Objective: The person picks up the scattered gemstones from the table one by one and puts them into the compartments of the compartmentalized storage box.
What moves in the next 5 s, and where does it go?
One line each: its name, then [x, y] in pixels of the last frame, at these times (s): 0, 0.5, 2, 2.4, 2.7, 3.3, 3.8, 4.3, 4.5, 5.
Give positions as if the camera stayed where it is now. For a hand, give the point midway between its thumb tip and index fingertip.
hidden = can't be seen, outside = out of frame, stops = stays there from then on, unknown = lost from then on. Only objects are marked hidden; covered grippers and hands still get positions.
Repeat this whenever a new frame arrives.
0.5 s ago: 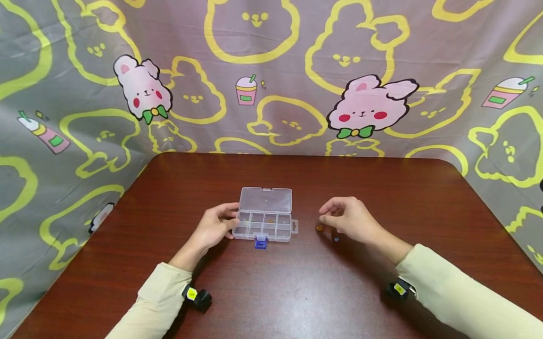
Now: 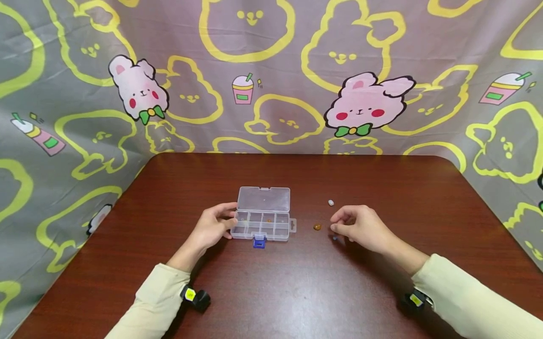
small blue-gray gemstone: [334, 238] [334, 238] [335, 237] [335, 237] [334, 237] [334, 237] [332, 237] [328, 235] [325, 235] [314, 233]
right hand: [332, 228] [337, 237] [335, 241] [336, 241] [335, 241] [334, 240] [333, 240] [330, 238] [327, 237] [315, 236]

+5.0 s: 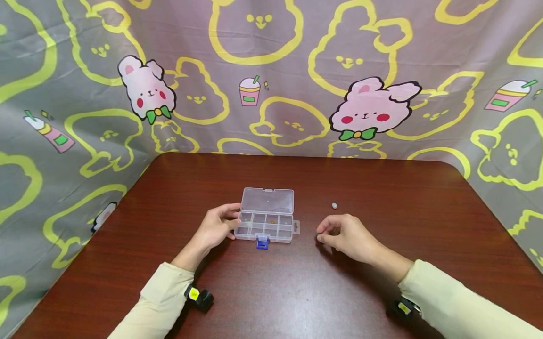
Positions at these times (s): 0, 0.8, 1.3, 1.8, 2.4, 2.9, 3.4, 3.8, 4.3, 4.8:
small blue-gray gemstone: [318, 235] [299, 225] [293, 219] [287, 217] [284, 216] [284, 217] hidden hidden hidden hidden
right hand: [319, 238] [300, 227] [293, 222] [287, 220] [284, 218] [285, 219] [290, 219] [299, 223] [316, 230] [337, 238]

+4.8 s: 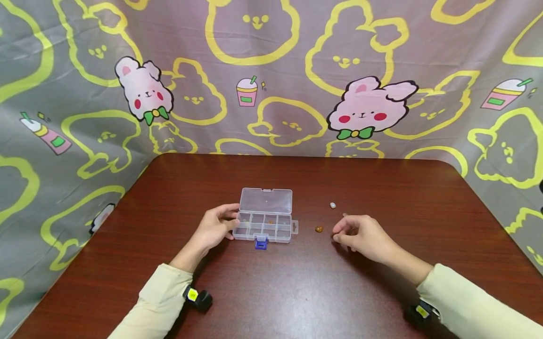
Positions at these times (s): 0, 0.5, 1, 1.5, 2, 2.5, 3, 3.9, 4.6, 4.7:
yellow-green gemstone: hidden [342, 230] [342, 230] [342, 230] [341, 229] [342, 229] [342, 229] [337, 229] [323, 226] [319, 226]
right hand: [335, 238] [347, 237] [352, 235] [345, 233] [342, 232] [342, 233] [342, 233] [337, 232] [324, 230] [320, 230]

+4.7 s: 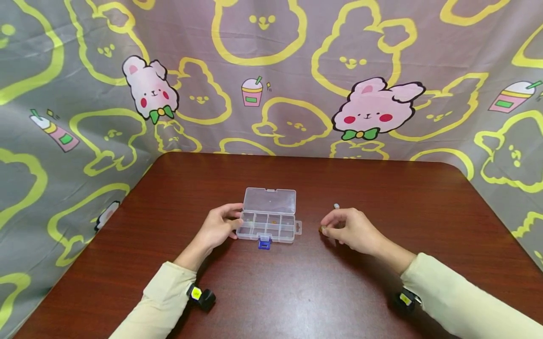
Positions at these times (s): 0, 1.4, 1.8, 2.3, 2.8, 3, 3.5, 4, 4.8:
yellow-green gemstone: [323, 227] [297, 225] [288, 225] [276, 228] [266, 227] [262, 228] [250, 228] [244, 227] [244, 227]
right hand: [324, 231] [296, 228] [286, 229] [274, 231] [265, 232] [261, 231] [248, 231] [242, 229] [242, 229]

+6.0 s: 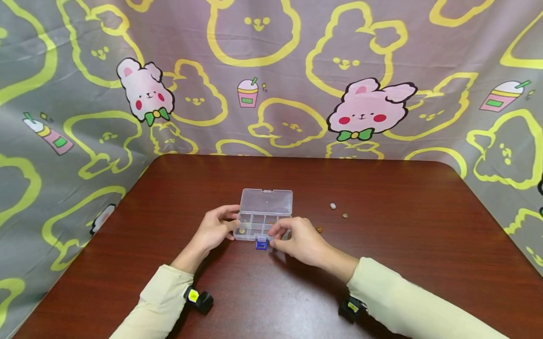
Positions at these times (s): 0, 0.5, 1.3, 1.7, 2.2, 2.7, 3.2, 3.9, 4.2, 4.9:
right hand: [270, 242] [291, 249] [317, 244] [325, 234] [322, 230] stops

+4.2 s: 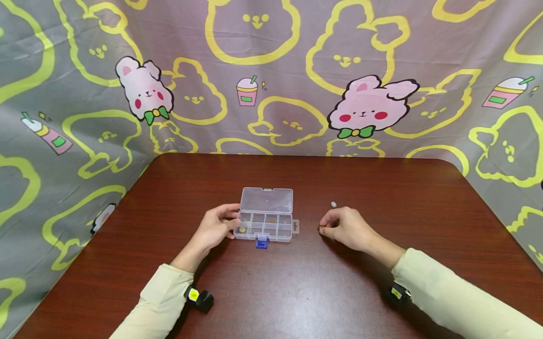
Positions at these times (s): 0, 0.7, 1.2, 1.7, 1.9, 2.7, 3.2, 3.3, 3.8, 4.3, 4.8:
amber gemstone: [321, 228] [319, 227] [315, 228] [308, 228] [306, 227] [286, 226] [277, 227] [274, 227] [266, 226] [259, 226] [254, 226]
right hand: [322, 230] [320, 229] [315, 231] [309, 230] [306, 230] [285, 230] [276, 230] [274, 230] [266, 229] [259, 228] [254, 228]

